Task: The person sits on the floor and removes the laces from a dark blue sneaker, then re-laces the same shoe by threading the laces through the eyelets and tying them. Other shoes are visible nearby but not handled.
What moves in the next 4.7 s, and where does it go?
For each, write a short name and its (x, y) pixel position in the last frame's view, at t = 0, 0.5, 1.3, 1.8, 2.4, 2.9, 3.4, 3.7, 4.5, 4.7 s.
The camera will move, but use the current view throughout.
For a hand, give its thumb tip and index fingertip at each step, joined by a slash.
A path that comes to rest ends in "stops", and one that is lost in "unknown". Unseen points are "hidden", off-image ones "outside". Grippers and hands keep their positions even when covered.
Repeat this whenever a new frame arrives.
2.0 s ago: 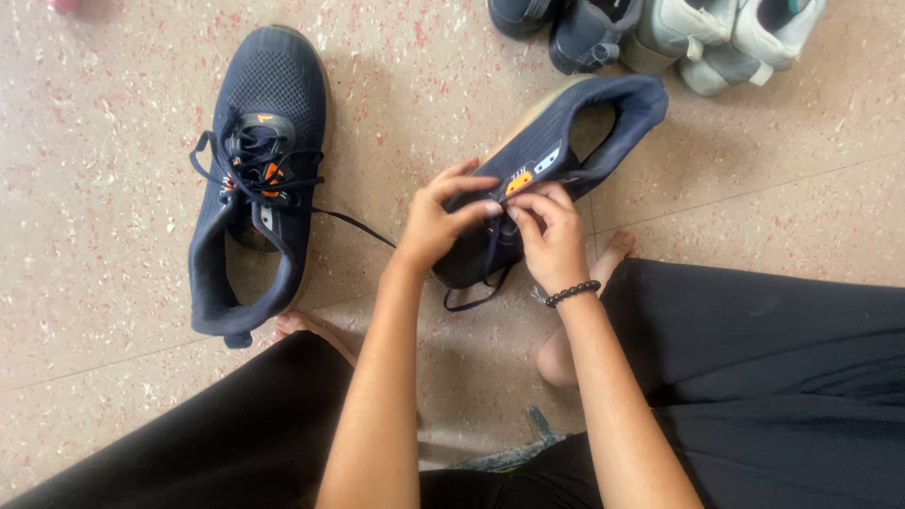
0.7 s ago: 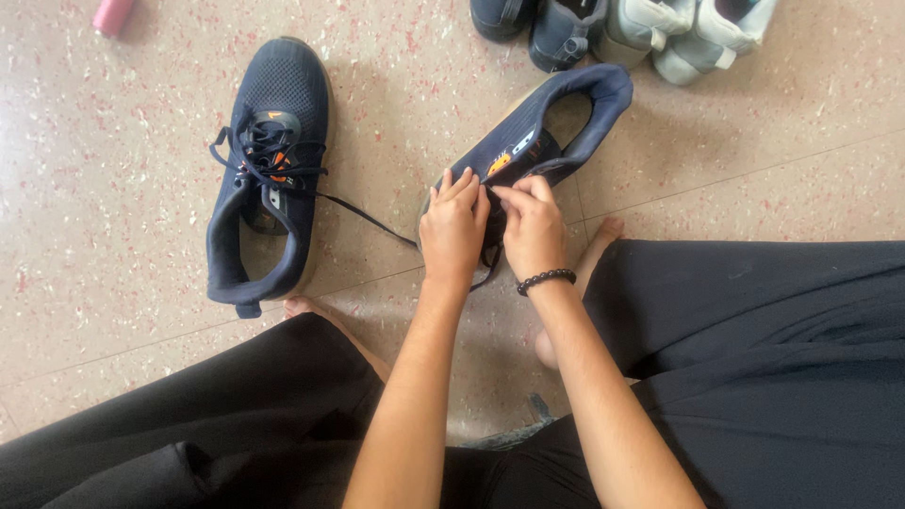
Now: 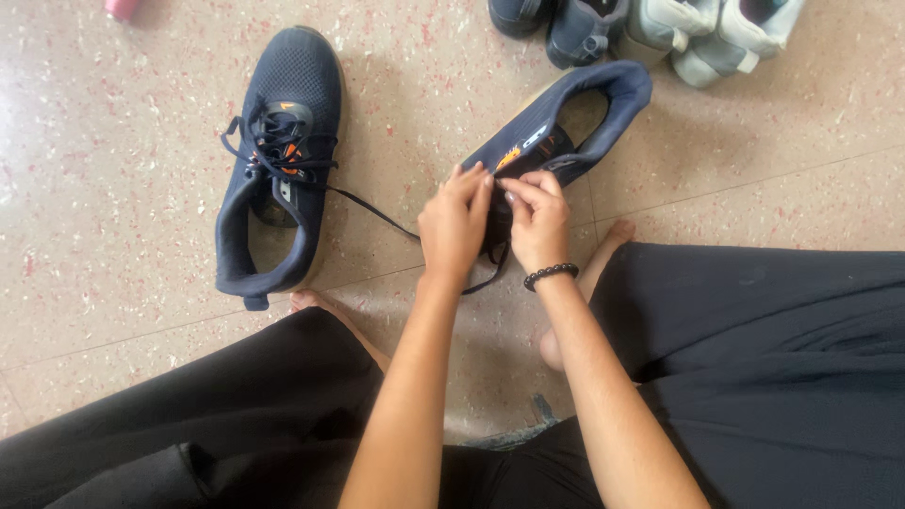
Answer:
dark blue shoelace: (495, 254) (486, 236) (492, 254) (490, 252) (489, 253) stops
left hand: (487, 179)/(484, 169) (480, 176)/(481, 169) (487, 175)/(478, 174) (482, 171)/(475, 166) (484, 170)/(479, 171) (477, 169)/(469, 175) (484, 177)/(480, 172) (486, 179)/(475, 169) (487, 180)/(462, 183) (482, 177)/(465, 179)
right hand: (510, 193)/(503, 179) (509, 193)/(500, 180) (501, 167)/(510, 172) (500, 155)/(501, 166) (501, 158)/(499, 173) (497, 163)/(495, 173) (498, 163)/(495, 177) (495, 165)/(494, 180) stops

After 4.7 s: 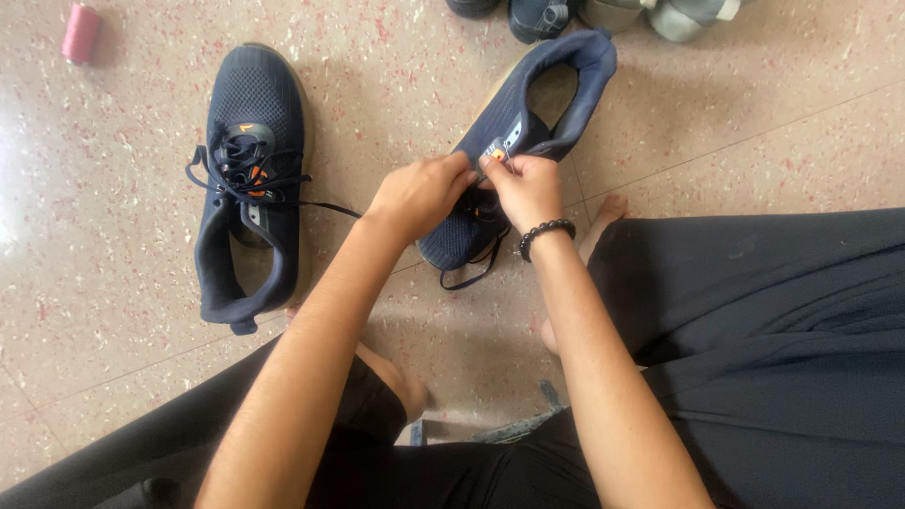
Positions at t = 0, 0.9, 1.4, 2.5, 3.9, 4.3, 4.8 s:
dark blue shoelace: (484, 257) (483, 259) (474, 251) (475, 254) (469, 251) (465, 239) (471, 234)
thin metal needle tool: hidden (516, 204) (487, 174) hidden (474, 176) hidden hidden
left hand: (471, 175)/(456, 177) (472, 185)/(465, 164) (462, 176)/(456, 164) (462, 187)/(454, 161) (452, 177)/(458, 163) (457, 180)/(453, 151) (460, 193)/(458, 171)
right hand: (484, 159)/(485, 174) (514, 160)/(491, 161) (500, 184)/(498, 177) (479, 186)/(476, 174) stops

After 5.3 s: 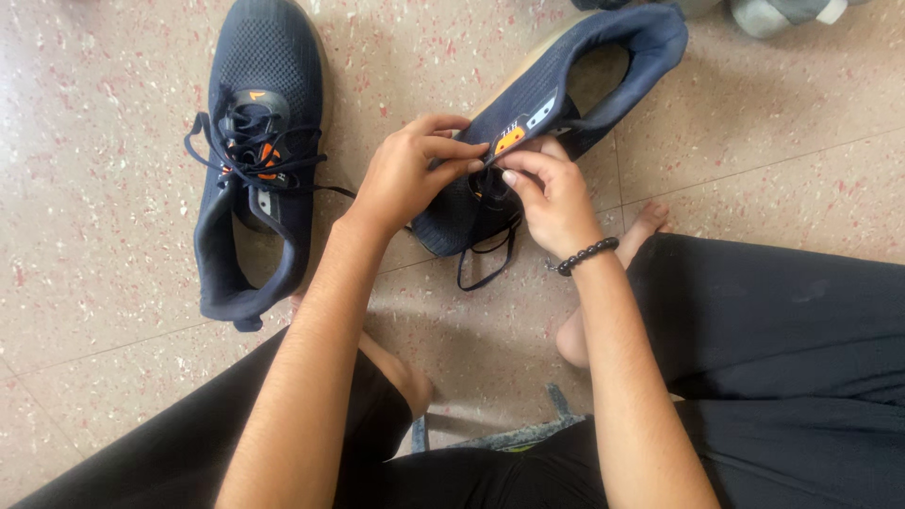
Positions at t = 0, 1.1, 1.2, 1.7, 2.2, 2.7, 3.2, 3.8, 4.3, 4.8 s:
left hand: (472, 170)/(480, 149) (478, 167)/(481, 145) (479, 171)/(481, 146) (477, 173)/(480, 154) (478, 171)/(479, 153) (476, 173)/(476, 153) (478, 170)/(478, 155) (478, 153)/(477, 148) (469, 153)/(472, 148) (484, 152)/(468, 155)
right hand: (506, 175)/(498, 164) (507, 174)/(499, 158) (509, 175)/(501, 159) (509, 176)/(500, 162) (510, 173)/(502, 160) (522, 175)/(506, 155) (510, 172)/(495, 154) (504, 165)/(497, 149) (498, 172)/(496, 152) (491, 143)/(503, 151)

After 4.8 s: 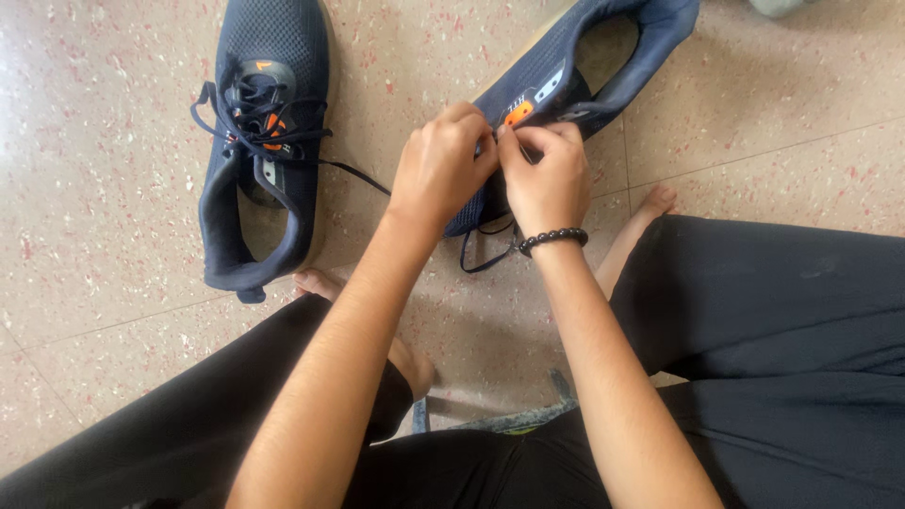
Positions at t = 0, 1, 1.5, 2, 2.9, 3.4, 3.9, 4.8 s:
dark blue sneaker, partly unlaced: (557, 95) (554, 100) (556, 105) (556, 105) (553, 112) (546, 114) stops
dark blue shoelace: (486, 229) (482, 232) (484, 234) (491, 234) (499, 245) stops
left hand: (495, 138)/(479, 141) (475, 152)/(475, 152) (486, 143)/(483, 141) (476, 154)/(479, 153) (492, 148)/(478, 155) (501, 151)/(479, 153) (492, 150)/(479, 164) (486, 147)/(474, 168)
right hand: (503, 129)/(515, 138) (503, 135)/(511, 143) (504, 139)/(512, 145) (504, 137)/(510, 141) (512, 128)/(519, 158) (513, 126)/(512, 154) (511, 129)/(516, 154) (510, 135)/(516, 161)

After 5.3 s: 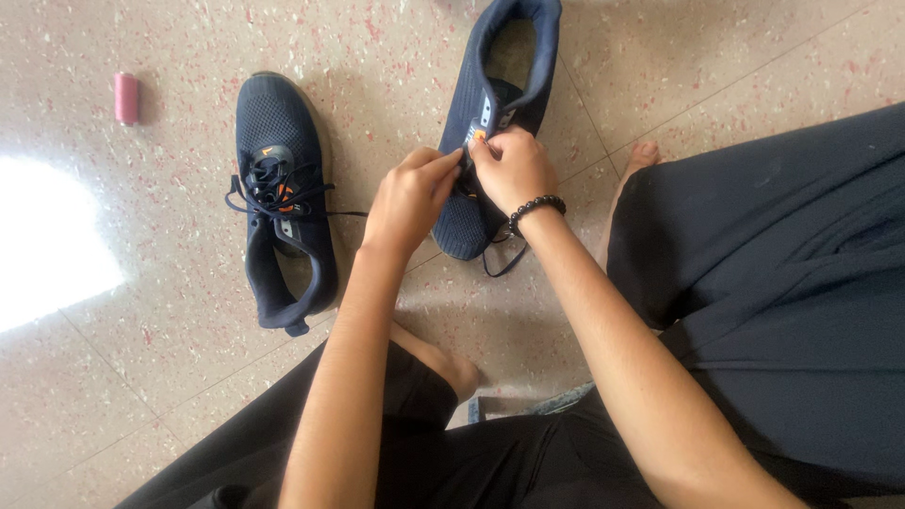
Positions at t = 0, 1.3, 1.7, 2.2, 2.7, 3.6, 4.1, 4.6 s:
dark blue sneaker, partly unlaced: (493, 120) (492, 113) (491, 163) (506, 188) (444, 213) (448, 216) stops
dark blue shoelace: (498, 243) (479, 228) (479, 228) (479, 228) (373, 243) (374, 240) (374, 234) (407, 212)
left hand: (461, 172)/(464, 153) (434, 163)/(406, 148) (394, 213)/(375, 171) (492, 219)/(453, 193) (448, 199)/(422, 201) (446, 202)/(440, 191) (442, 194)/(443, 196) (444, 197)/(449, 195)
right hand: (472, 140)/(491, 161) (481, 132)/(474, 120) (533, 147)/(550, 131) (519, 150)/(503, 135) (451, 190)/(438, 167) (435, 189)/(440, 182) (423, 188)/(440, 183) (437, 192)/(452, 180)

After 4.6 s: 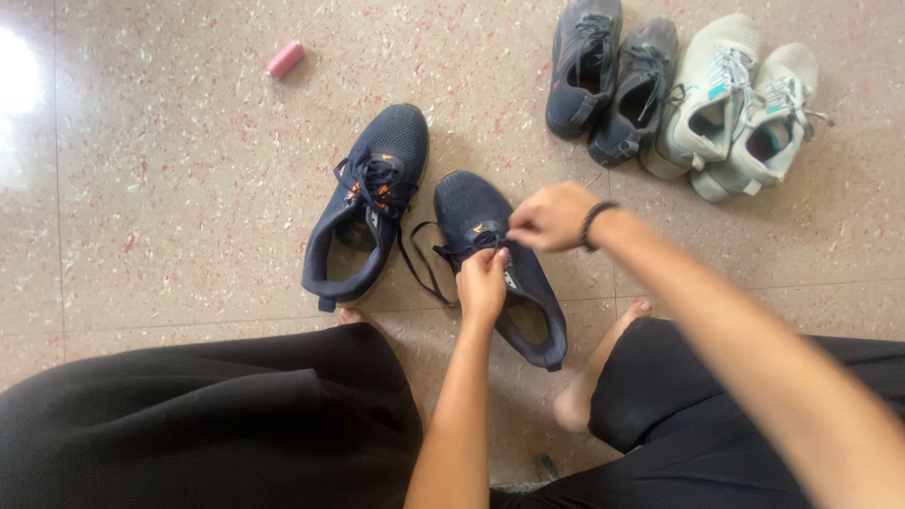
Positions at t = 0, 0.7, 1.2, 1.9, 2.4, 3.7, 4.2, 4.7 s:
dark blue sneaker, partly unlaced: (498, 266) (478, 260) (481, 263) (510, 267) (519, 265) stops
dark blue shoelace: (474, 245) (598, 194) (596, 253) (553, 251) (607, 252) (510, 246) (652, 331) (521, 273)
thin metal needle tool: hidden hidden (579, 228) (544, 251) hidden hidden (547, 265) (545, 256)
left hand: (504, 247)/(500, 250) (488, 243)/(481, 245) (497, 257)/(483, 244) (504, 279)/(476, 242) (493, 277)/(483, 254) (448, 196)/(449, 196) (128, 250)/(155, 222) (497, 195)/(501, 183)
right hand: (514, 237)/(523, 236) (772, 132)/(792, 108) (500, 238)/(500, 235) (565, 253)/(555, 236) (530, 275)/(540, 251) (540, 279)/(547, 267) (541, 268)/(548, 258) (541, 259)/(538, 250)

